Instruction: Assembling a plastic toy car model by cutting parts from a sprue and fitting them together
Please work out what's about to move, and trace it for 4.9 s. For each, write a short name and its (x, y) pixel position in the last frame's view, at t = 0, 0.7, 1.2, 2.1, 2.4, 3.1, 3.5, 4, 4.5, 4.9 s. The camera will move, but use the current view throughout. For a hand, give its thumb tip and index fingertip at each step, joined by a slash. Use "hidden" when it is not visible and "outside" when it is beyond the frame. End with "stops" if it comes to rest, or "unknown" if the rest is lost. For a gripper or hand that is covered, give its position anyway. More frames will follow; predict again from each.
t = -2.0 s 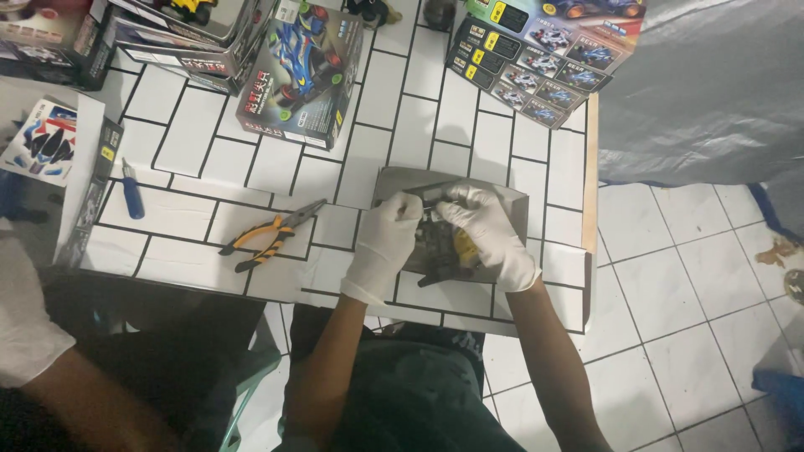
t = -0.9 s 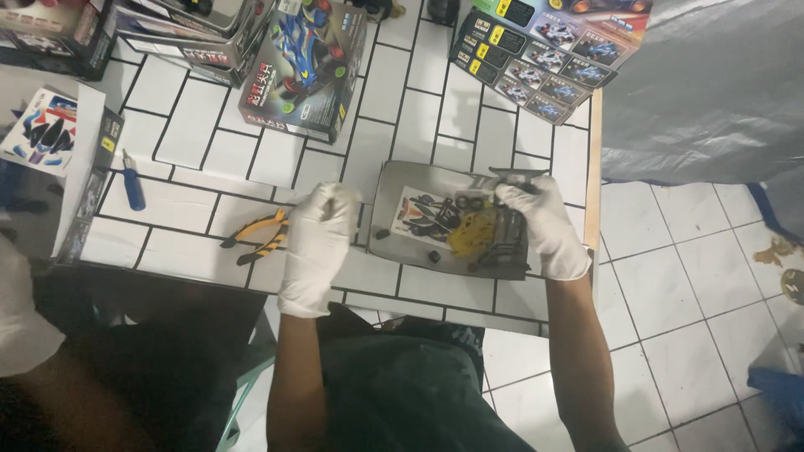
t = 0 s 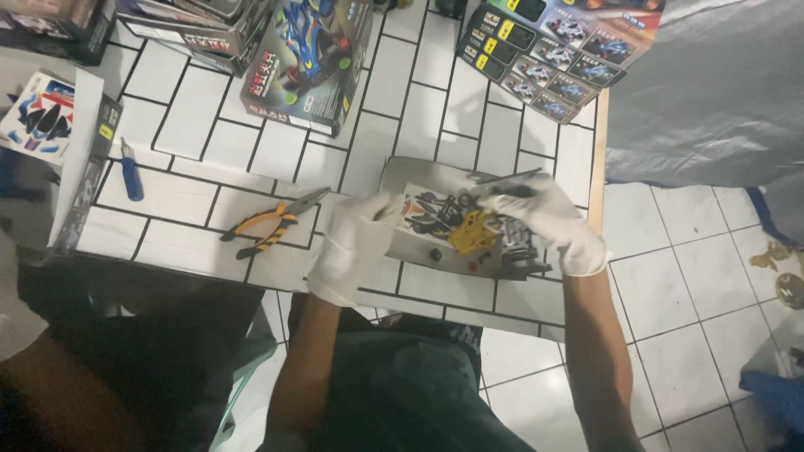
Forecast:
black toy car chassis: (515, 229) (469, 225) (463, 211) (468, 203) stops
left hand: (399, 213)/(390, 228) (422, 217)/(418, 230) (425, 210)/(423, 193) (452, 194)/(432, 194) (443, 198)/(432, 201) (447, 199)/(439, 204) (432, 203)/(422, 194) (379, 189)/(388, 177) (421, 200)/(422, 199) (438, 197)/(432, 197)
right hand: (481, 195)/(481, 187) (435, 184)/(434, 178) (450, 186)/(453, 178) (446, 211)/(444, 204) (439, 219)/(439, 203) (455, 219)/(444, 211) (465, 223)/(457, 215) (385, 234)/(377, 223) (423, 211)/(423, 193) (432, 211)/(434, 209)

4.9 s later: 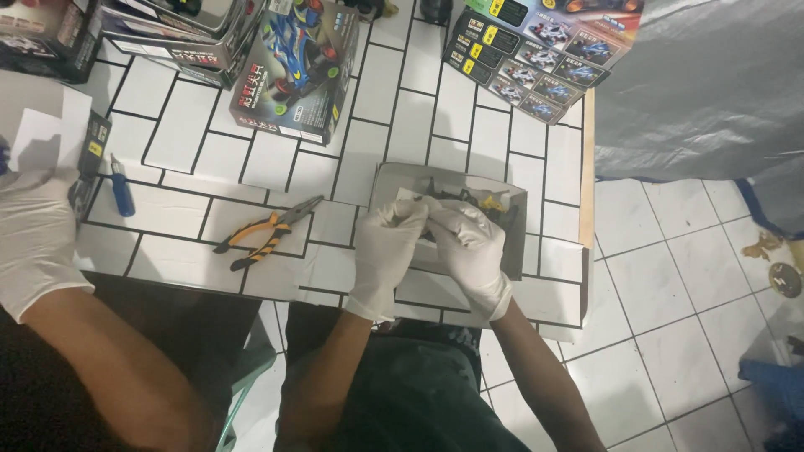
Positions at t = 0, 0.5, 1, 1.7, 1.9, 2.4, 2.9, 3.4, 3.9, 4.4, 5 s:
black toy car chassis: (462, 205) (462, 205) (462, 205) (459, 210) (474, 192) (427, 217) (434, 240) (425, 237) (417, 228) (408, 233) (394, 232)
left hand: (432, 200)/(426, 201) (433, 200)/(423, 199) (403, 217)/(400, 206) (430, 217)/(420, 211) (435, 181)/(425, 163) (405, 174)/(404, 179) (421, 187)/(417, 191) (414, 194)/(413, 193) (413, 216)/(413, 203) stops
right hand: (426, 215)/(428, 213) (431, 214)/(432, 214) (432, 247)/(427, 244) (465, 230)/(470, 194) (458, 214)/(476, 185) (442, 224)/(450, 210) (445, 242)/(449, 219) (445, 217)/(449, 207) (462, 229)/(465, 215) (421, 212)/(424, 210) (446, 196)/(444, 196)

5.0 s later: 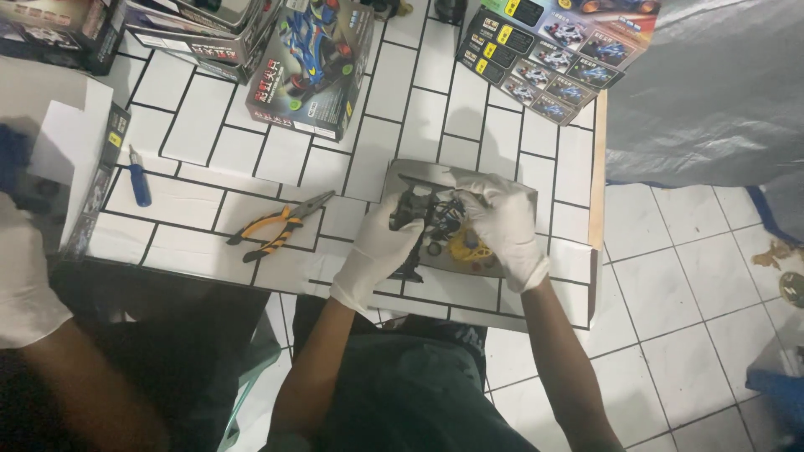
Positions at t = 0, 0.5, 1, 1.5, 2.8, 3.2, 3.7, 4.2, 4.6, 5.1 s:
black toy car chassis: (411, 223) (409, 218) (418, 226) (417, 223) (423, 216) (412, 212) (426, 207) (408, 205) (434, 203) (427, 193)
left hand: (422, 217)/(423, 203) (415, 214)/(401, 190) (411, 216)/(405, 200) (411, 223)/(393, 199) (420, 232)/(416, 215) (410, 219)/(404, 203) (419, 216)/(415, 190) (414, 195)/(397, 169) (436, 192)/(420, 173) (424, 228)/(422, 213)
right hand: (458, 193)/(456, 193) (444, 192)/(442, 193) (426, 226)/(426, 220) (428, 244)/(426, 225) (428, 225)/(434, 220) (430, 236)/(427, 227) (428, 212)/(432, 206) (466, 206)/(455, 192) (447, 223)/(455, 200) (442, 191)/(436, 179)

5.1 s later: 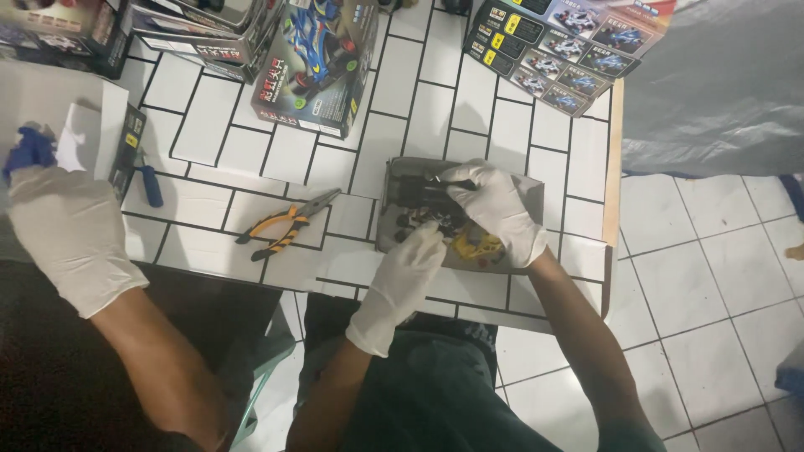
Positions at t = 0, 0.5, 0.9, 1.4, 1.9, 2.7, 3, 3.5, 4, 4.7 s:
orange and black pliers: (295, 217) (294, 213) (290, 216) (467, 221) (587, 244) (440, 288) (432, 288) stops
small silver and blue motor: hidden hidden hidden hidden hidden (415, 247) (405, 248) (411, 248) (406, 240) (391, 258)
left hand: (425, 228)/(424, 213) (310, 229)/(285, 203) (301, 233)/(269, 212) (458, 238)/(457, 221) (482, 246)/(492, 231) (423, 253)/(413, 228) (413, 254)/(404, 231) (418, 254)/(411, 231) (421, 243)/(415, 225) (411, 250)/(406, 232)
right hand: (446, 189)/(440, 178) (453, 239)/(467, 222) (478, 260)/(490, 241) (476, 243)/(467, 244) (595, 244)/(577, 247) (428, 317)/(430, 291) (422, 317)/(422, 294) (426, 315)/(423, 299) (426, 310)/(429, 284) (436, 315)/(428, 293)

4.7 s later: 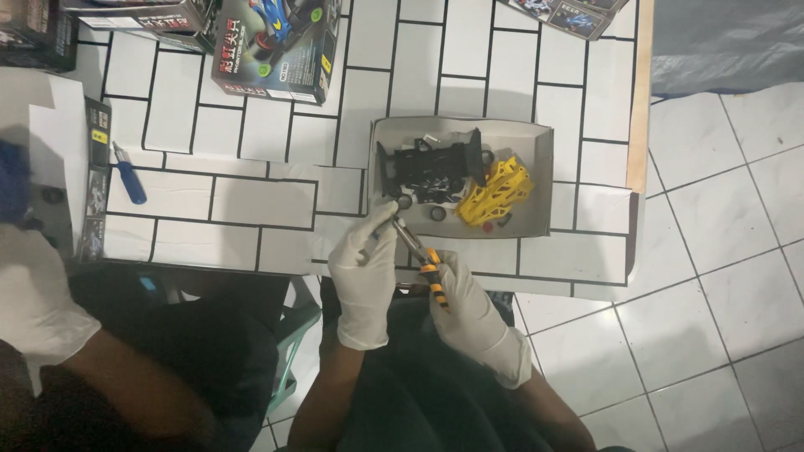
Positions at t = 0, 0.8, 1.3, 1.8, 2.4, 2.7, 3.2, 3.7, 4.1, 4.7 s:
small silver and blue motor: (374, 241) (375, 236) (376, 233) (383, 225) (387, 224) (383, 222) (384, 227) (390, 222) (382, 227) (387, 222)
right hand: (437, 291)/(426, 269) (455, 289)/(435, 273) (446, 283)/(429, 269) (457, 287)/(433, 266) (442, 292)/(433, 278) (456, 290)/(441, 268) (462, 271)/(453, 264) (445, 288)/(436, 266) (464, 282)/(442, 260) (444, 294)/(436, 270)

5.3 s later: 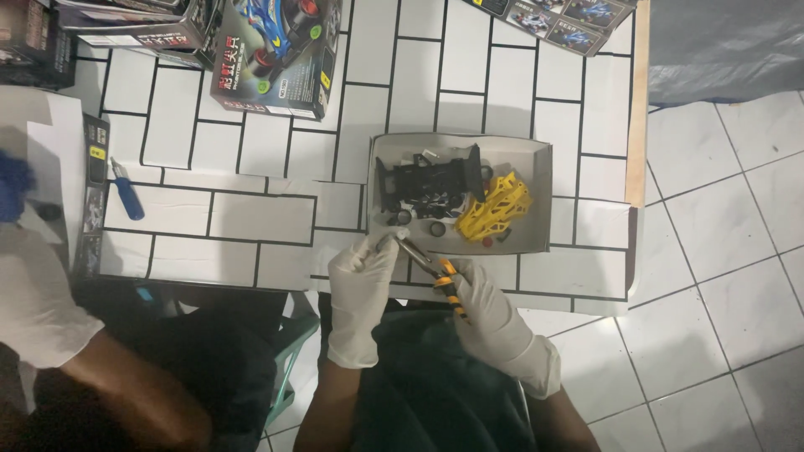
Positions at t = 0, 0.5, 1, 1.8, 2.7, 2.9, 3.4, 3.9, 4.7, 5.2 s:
small silver and blue motor: (387, 241) (390, 240) (384, 245) (386, 243) (392, 254) (389, 255) (393, 255) (379, 251) (393, 253) (403, 256)
left hand: (397, 243)/(397, 232) (405, 239)/(394, 223) (400, 249)/(393, 229) (401, 246)/(401, 232) (411, 257)/(406, 236) (406, 257)/(403, 242) (408, 252)/(401, 235) (400, 252)/(397, 236) (408, 253)/(406, 232) (408, 260)/(402, 236)
right hand: (464, 311)/(444, 282) (451, 296)/(439, 282) (469, 300)/(447, 280) (467, 305)/(451, 285) (464, 293)/(451, 284) (469, 294)/(459, 288) (464, 296)/(450, 288) (470, 300)/(452, 286) (475, 292)/(451, 282) (463, 294)/(450, 283)

